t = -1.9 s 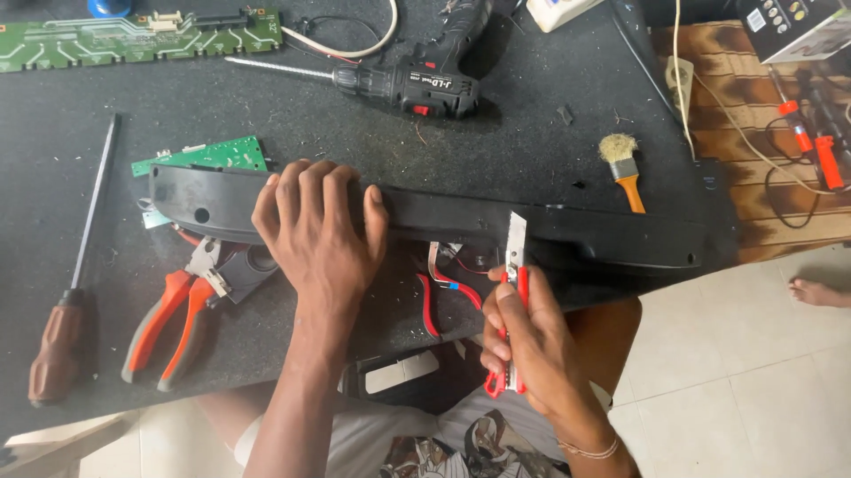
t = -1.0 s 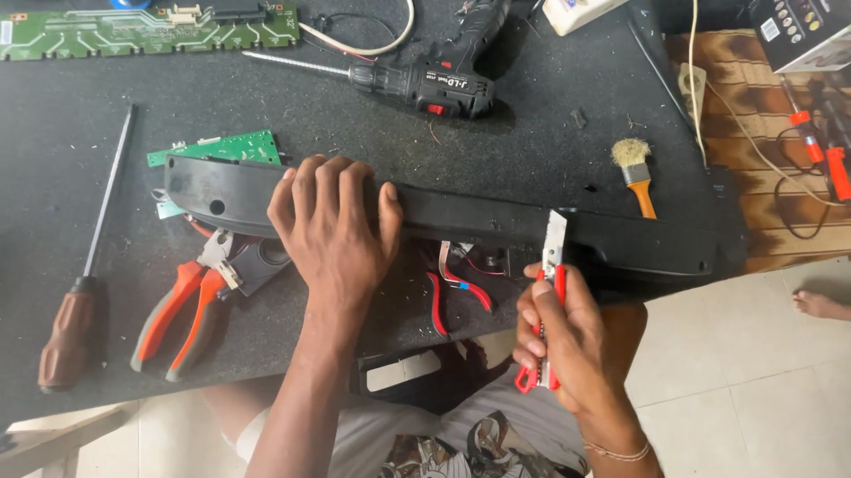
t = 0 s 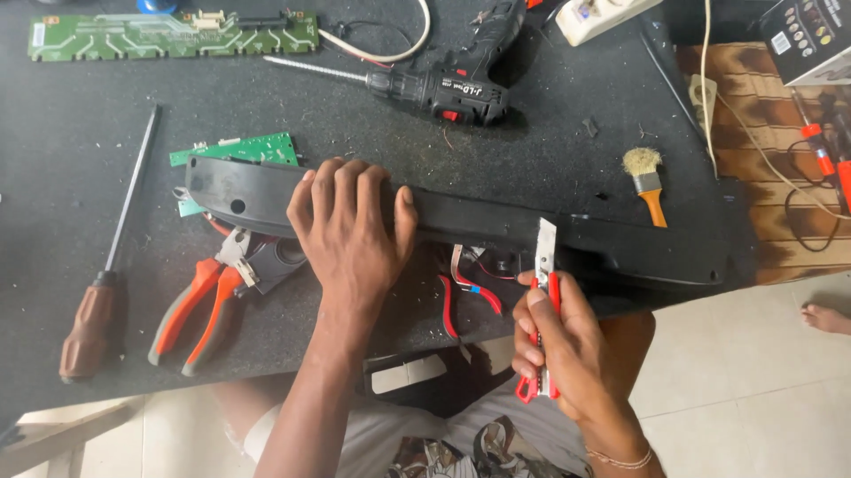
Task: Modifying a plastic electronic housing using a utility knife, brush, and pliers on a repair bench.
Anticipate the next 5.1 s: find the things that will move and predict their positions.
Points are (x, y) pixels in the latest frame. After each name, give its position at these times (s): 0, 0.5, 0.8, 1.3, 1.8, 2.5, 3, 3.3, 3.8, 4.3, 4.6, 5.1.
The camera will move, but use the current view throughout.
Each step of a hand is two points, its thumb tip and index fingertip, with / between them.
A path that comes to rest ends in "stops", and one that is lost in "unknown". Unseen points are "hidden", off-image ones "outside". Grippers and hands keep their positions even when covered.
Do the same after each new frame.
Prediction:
red utility knife: (543, 305) (540, 304) (558, 297) (518, 307) (536, 302) (572, 312) (543, 311) (528, 312) (500, 315) (491, 314) (546, 355) (541, 367)
left hand: (401, 185)/(381, 180) (399, 185)/(380, 184) (399, 187)/(378, 183) (399, 184)/(378, 182) (400, 187)/(382, 182) (402, 187)/(382, 181) (402, 187)/(384, 181) (400, 187)/(379, 183) (399, 187)/(378, 184) (399, 190)/(380, 186) (403, 195)/(382, 165) (489, 354)/(491, 364)
right hand: (534, 289)/(519, 286) (531, 289)/(518, 285) (551, 279)/(535, 277) (511, 293)/(495, 291) (527, 283)/(514, 286) (563, 297)/(550, 293) (534, 295)/(520, 294) (520, 294)/(509, 298) (490, 299)/(476, 300) (479, 302)/(465, 300) (530, 351)/(519, 341) (533, 361)/(518, 353)

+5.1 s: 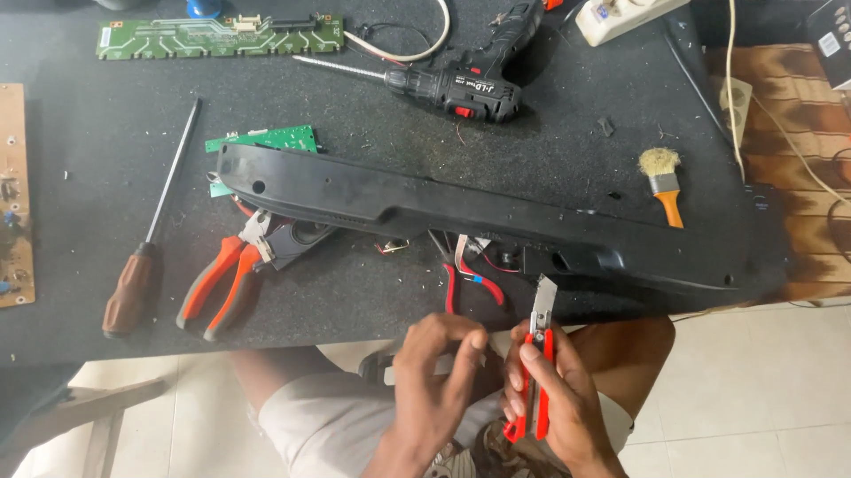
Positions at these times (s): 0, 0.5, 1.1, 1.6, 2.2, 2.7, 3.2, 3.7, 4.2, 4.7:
red utility knife: (536, 356) (530, 374) (523, 373) (518, 372) (524, 378) (520, 370) (507, 347) (440, 286) (490, 272) (490, 266)
left hand: (478, 333)/(480, 345) (537, 330)/(528, 336) (507, 305)/(508, 306) (495, 296)/(498, 310) (442, 281)/(446, 294) (461, 300)/(459, 313) (550, 405)/(497, 321) (447, 313)/(425, 251) (498, 299)/(484, 243) (497, 304)/(478, 244)
right hand: (527, 349)/(514, 341) (520, 371)/(503, 344) (510, 368)/(498, 363) (505, 370)/(488, 361) (510, 376)/(498, 371) (511, 364)/(495, 362) (559, 371)/(502, 303) (630, 281)/(647, 244) (573, 255)/(639, 193) (590, 238)/(633, 207)

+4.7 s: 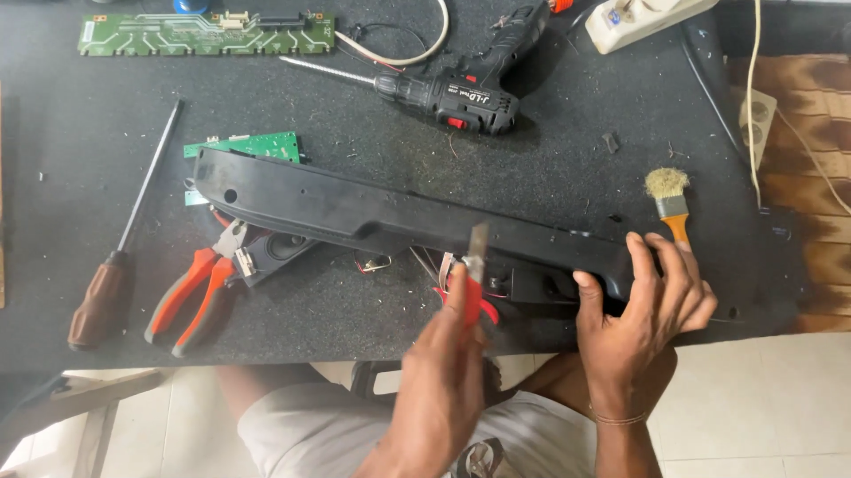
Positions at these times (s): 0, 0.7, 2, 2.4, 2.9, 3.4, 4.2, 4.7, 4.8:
red utility knife: (471, 295) (482, 301) (474, 294) (466, 295) (469, 296) (489, 307) (494, 305) (498, 300) (515, 312)
left hand: (475, 337)/(459, 271) (486, 339)/(473, 271) (476, 331)/(462, 263) (472, 334)/(450, 264) (470, 332)/(459, 265) (490, 344)/(482, 275) (495, 341)/(480, 273) (499, 338)/(488, 271) (515, 354)/(503, 281)

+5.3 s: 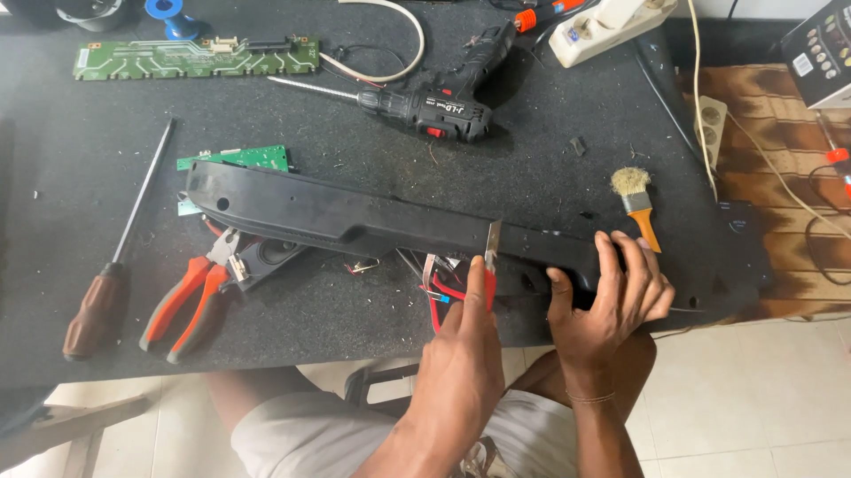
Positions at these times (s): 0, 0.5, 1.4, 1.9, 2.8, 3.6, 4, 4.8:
red utility knife: (488, 287) (491, 288) (498, 313) (417, 291) (450, 304) (438, 284) (458, 307) (432, 294)
left hand: (489, 327)/(474, 260) (495, 323)/(479, 258) (494, 345)/(501, 282) (418, 324)/(407, 261) (451, 340)/(444, 277) (438, 319)/(428, 259) (456, 343)/(449, 277) (426, 329)/(429, 265)
right hand: (554, 272)/(599, 237) (554, 272)/(600, 238) (554, 271)/(584, 240) (561, 266)/(555, 247) (558, 272)/(559, 248) (561, 276)/(579, 245) stops

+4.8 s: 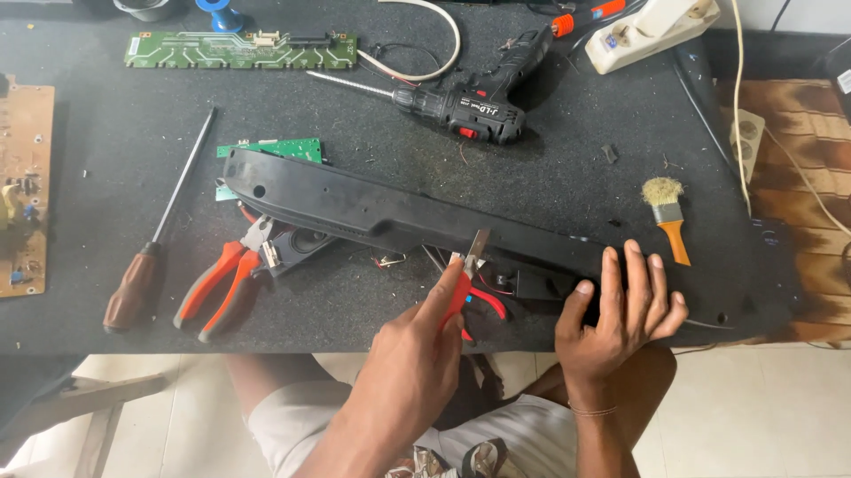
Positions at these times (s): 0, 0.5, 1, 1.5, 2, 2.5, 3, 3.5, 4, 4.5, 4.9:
red utility knife: (459, 291) (457, 281) hidden hidden hidden hidden (412, 254) (361, 221) (325, 268) (297, 288) (330, 276)
left hand: (452, 325)/(457, 262) (442, 308)/(463, 256) (435, 275)/(461, 267) (509, 212)/(482, 205) (462, 233)/(444, 249) (433, 242)/(425, 271) (413, 263)/(453, 222) (367, 234)/(363, 190) (327, 284)/(319, 238) (297, 305)/(298, 265) (331, 295)/(325, 249)
right hand: (592, 282)/(608, 253) (594, 283)/(606, 254) (596, 284)/(605, 254) (594, 284)/(604, 254) (596, 283)/(604, 254) (597, 281)/(607, 252) (601, 283)/(607, 254) (487, 311)/(467, 297) (466, 280)/(457, 253) (425, 258)/(415, 235) (437, 241)/(462, 198)

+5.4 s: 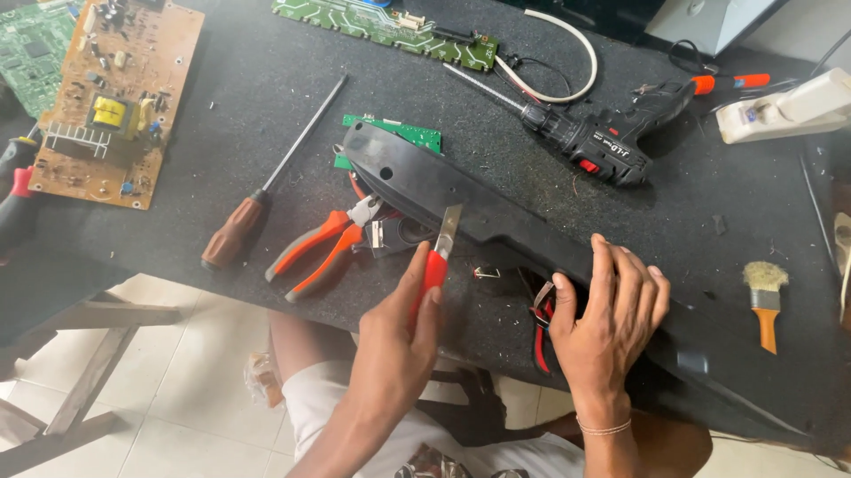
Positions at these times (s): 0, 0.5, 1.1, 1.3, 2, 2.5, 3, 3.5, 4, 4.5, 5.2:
red utility knife: (433, 272) (437, 277) (410, 266) (425, 275) (420, 273) (404, 256) (415, 270) (421, 276) (417, 278) (433, 278) (448, 284)
left hand: (432, 295)/(427, 246) (439, 304)/(430, 249) (407, 287)/(403, 237) (424, 299)/(418, 244) (419, 297)/(416, 246) (404, 278)/(399, 230) (415, 292)/(408, 240) (421, 300)/(415, 246) (418, 299)/(411, 247) (431, 302)/(425, 251) (449, 311)/(443, 258)

